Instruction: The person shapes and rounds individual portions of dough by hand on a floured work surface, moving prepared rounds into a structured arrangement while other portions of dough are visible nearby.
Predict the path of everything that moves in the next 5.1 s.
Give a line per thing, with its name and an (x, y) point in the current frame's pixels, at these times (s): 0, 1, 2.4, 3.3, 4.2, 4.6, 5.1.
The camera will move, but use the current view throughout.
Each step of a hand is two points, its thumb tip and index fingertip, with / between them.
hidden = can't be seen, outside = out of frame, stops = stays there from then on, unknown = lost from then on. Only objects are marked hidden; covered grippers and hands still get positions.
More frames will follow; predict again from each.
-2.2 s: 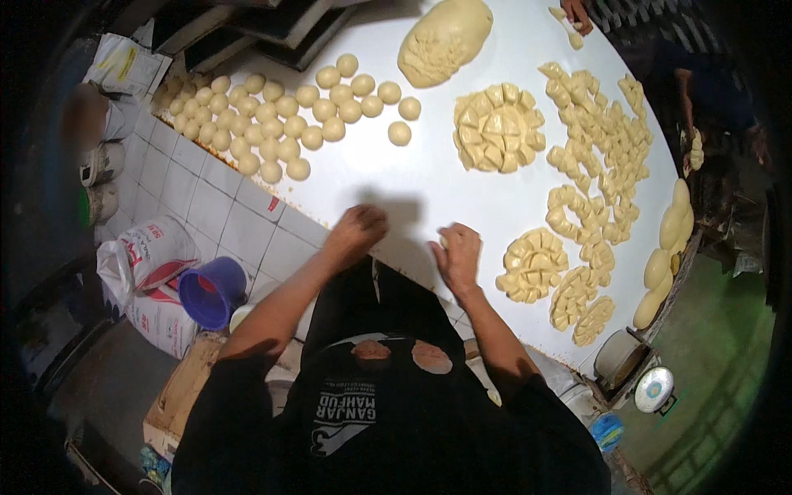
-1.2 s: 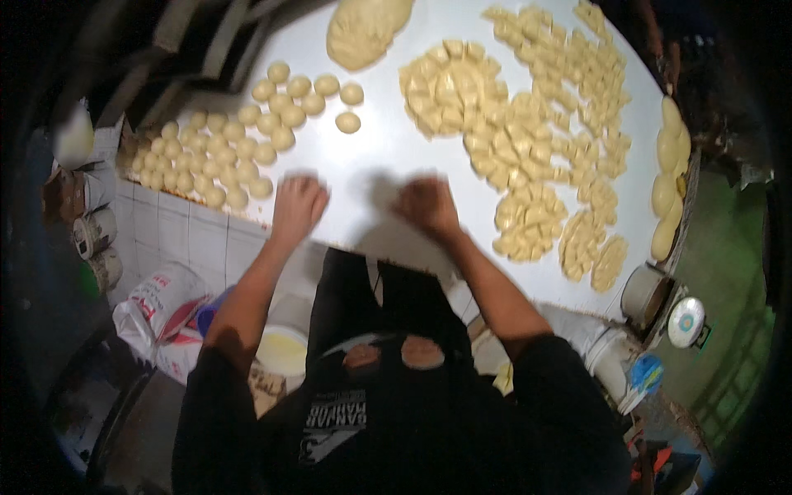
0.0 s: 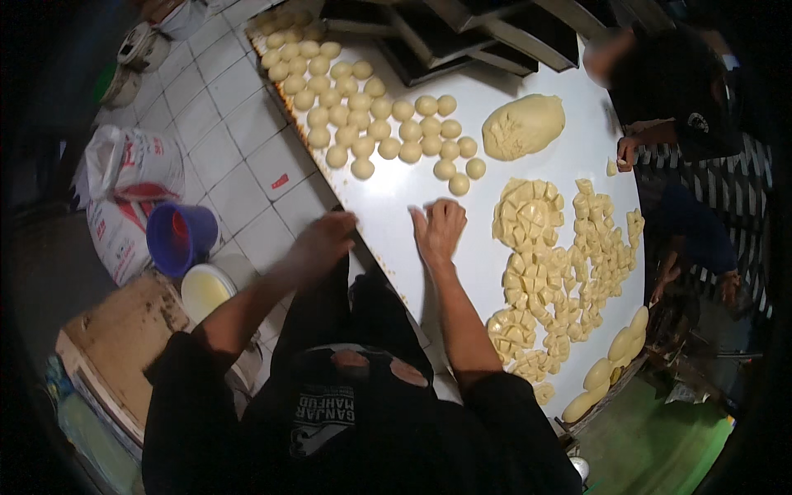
dough ball: (436, 213) (416, 236) (375, 261) hidden hidden hidden hidden
dough ball: hidden hidden hidden hidden hidden (400, 255) (422, 223)
left hand: (345, 250)/(349, 224) (284, 341)/(283, 327) (401, 241)/(401, 245) (389, 250)/(388, 245) (415, 254)/(415, 248) (406, 260)/(406, 251) (423, 238)/(423, 228)
right hand: (408, 223)/(422, 220) (445, 215)/(425, 201) (387, 267)/(386, 264) (414, 278)/(425, 273) (432, 255)/(441, 259) (435, 264)/(446, 266) (454, 246)/(465, 250)

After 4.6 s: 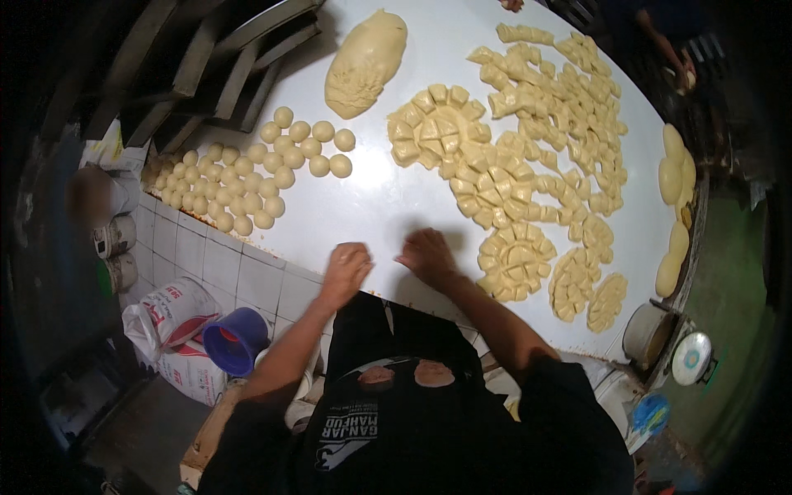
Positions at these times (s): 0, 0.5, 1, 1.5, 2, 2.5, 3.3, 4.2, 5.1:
dough ball: hidden hidden hidden (402, 244) (301, 177) stops
dough ball: (354, 257) (351, 218) (325, 254) (324, 243) (344, 246) (351, 245) (394, 235) (338, 281) hidden
left hand: (363, 257)/(356, 251) (363, 229)/(354, 221) (339, 246)/(333, 239) (334, 259)/(313, 226) (349, 267)/(345, 243) (300, 280)/(291, 258) (313, 299)/(302, 279) (331, 253)/(341, 249) (367, 239)/(366, 227)
right hand: (392, 242)/(402, 237) (397, 213)/(409, 210) (391, 222)/(388, 213) (400, 249)/(402, 225) (304, 196)/(311, 175) (342, 244)/(347, 240) (379, 242)/(381, 221) (350, 257)/(350, 245) (388, 238)/(398, 230)

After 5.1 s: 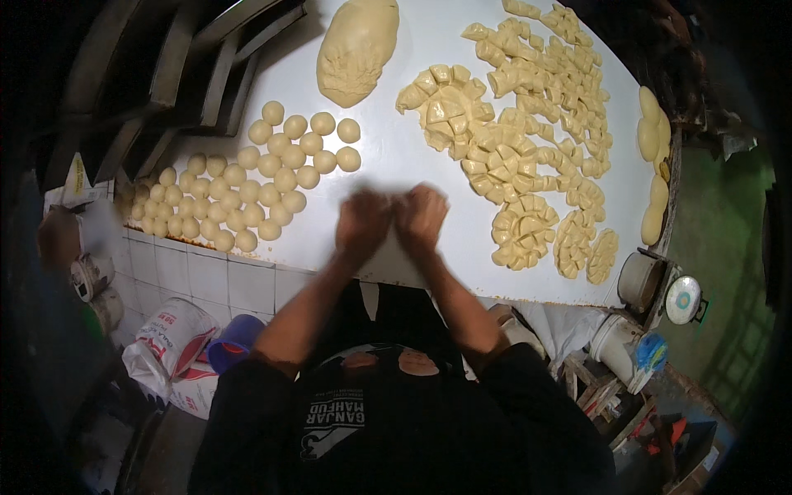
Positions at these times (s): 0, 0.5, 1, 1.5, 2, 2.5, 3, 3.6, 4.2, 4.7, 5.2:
dough ball: hidden hidden hidden hidden hidden (428, 216) (320, 188) stops
dough ball: hidden hidden (367, 204) (357, 213) (346, 222) (336, 230) (369, 229) (376, 195) (262, 238) stops
dough ball: hidden hidden hidden hidden hidden hidden hidden hidden hidden (449, 124) (348, 249)
left hand: (381, 228)/(379, 216) (363, 243)/(359, 235) (379, 213)/(371, 208) (371, 255)/(371, 244) (386, 240)/(382, 236) (354, 233)/(346, 229) (373, 243)/(356, 220) (320, 324)/(300, 310) (255, 247)/(252, 235) (326, 233)/(326, 218) (345, 239)/(350, 235)
right hand: (400, 224)/(410, 215) (409, 239)/(419, 228) (411, 212)/(422, 206) (367, 63)/(372, 61) (394, 222)/(402, 216) (417, 223)/(414, 199) (405, 224)/(408, 217) (359, 226)/(364, 213) (265, 246)/(261, 228) (434, 135)/(440, 137) (430, 186)/(439, 172)

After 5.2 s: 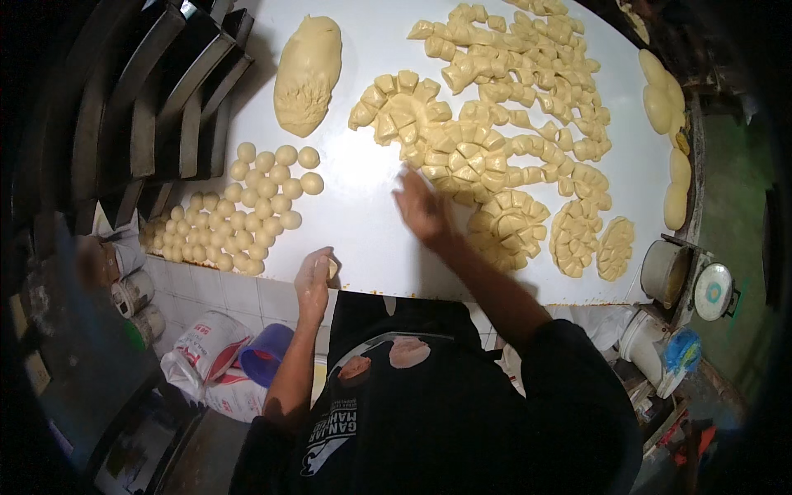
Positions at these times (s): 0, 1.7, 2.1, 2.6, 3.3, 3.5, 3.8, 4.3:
dough ball: (330, 267) hidden (339, 222) (329, 234) (316, 250) (334, 268) hidden hidden
dough ball: hidden (413, 249) (404, 207) (402, 216) (399, 228) (398, 232) (276, 155) (298, 162)
left hand: (325, 259)/(332, 254) (345, 251)/(337, 245) (351, 213)/(344, 212) (365, 261)/(363, 253) (335, 242)/(329, 237) (360, 267)/(354, 259) (350, 265)/(344, 252) (304, 261)/(287, 232)
right hand: (390, 198)/(395, 184) (390, 245)/(399, 234) (384, 215)/(392, 204) (330, 88)/(335, 80) (377, 214)/(388, 210) (391, 243)/(385, 229) (277, 168)/(275, 143) (399, 158)/(410, 129)

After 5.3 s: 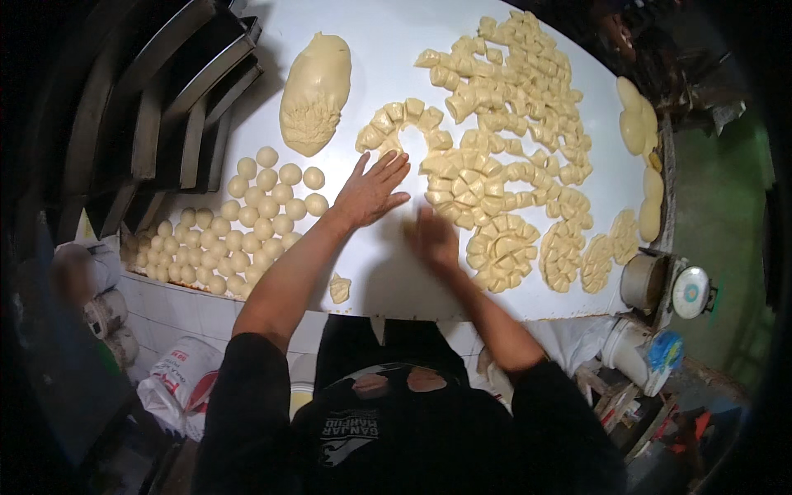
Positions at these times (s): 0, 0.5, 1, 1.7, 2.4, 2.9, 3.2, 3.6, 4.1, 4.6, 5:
dough ball: (339, 288) (324, 288) (360, 241) (364, 259) (312, 231) stops
dough ball: hidden hidden hidden hidden hidden (400, 297) (409, 278) (422, 253) hidden hidden hidden
dough ball: hidden hidden hidden hidden hidden (371, 156) (340, 297) (337, 278) hidden hidden hidden
left hand: (405, 199)/(406, 164) (337, 297)/(338, 291) (375, 238)/(366, 233) (375, 258)/(366, 256) (308, 261)/(302, 239) (376, 158)/(362, 146) (342, 294)/(333, 286) (345, 269)/(340, 263) (367, 295)/(364, 282) (358, 216)/(356, 213) (355, 287)/(343, 273)
right hand: (409, 228)/(418, 211) (393, 280)/(401, 272) (388, 240)/(399, 235) (394, 250)/(400, 244) (407, 152)/(423, 133) (394, 308)/(395, 283) (414, 283)/(417, 268) (408, 258)/(416, 247) (377, 269)/(384, 261) (410, 272)/(419, 271) (385, 294)/(391, 286)

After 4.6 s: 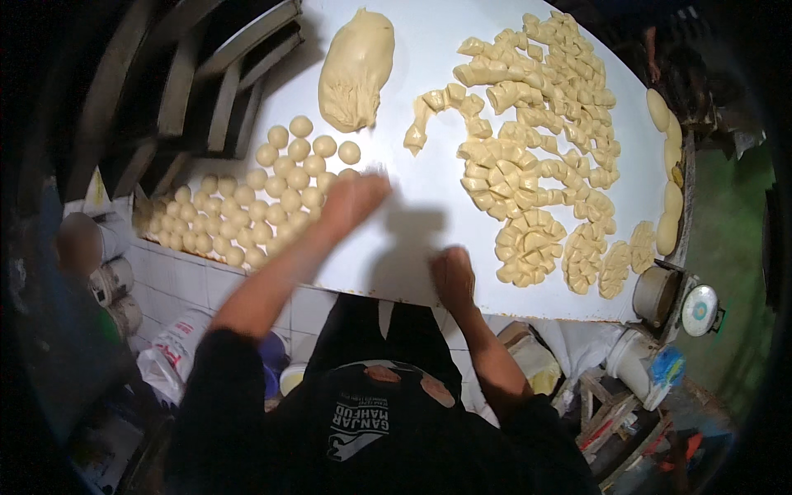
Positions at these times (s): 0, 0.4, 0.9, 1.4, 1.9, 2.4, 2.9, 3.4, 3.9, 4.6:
dough ball: hidden hidden hidden (449, 243) (369, 170) stops
dough ball: hidden hidden hidden (379, 269) (405, 238) (411, 231) (416, 223) (417, 259) (381, 261) (389, 261)
left hand: (385, 196)/(383, 193) (376, 270)/(365, 255) (408, 234)/(403, 228) (387, 278)/(388, 270) (410, 256)/(409, 243) (350, 316)/(333, 301) (347, 334)/(335, 319) (355, 277)/(337, 251) (367, 250)/(383, 239) (376, 272)/(386, 266)
right hand: (433, 257)/(442, 257) (406, 279)/(413, 270) (413, 223)/(424, 224) (445, 253)/(443, 240) (413, 203)/(418, 195) (382, 262)/(390, 252) (416, 229)/(411, 203) (407, 264)/(412, 255) (385, 260)/(381, 251) (374, 268)/(387, 248)

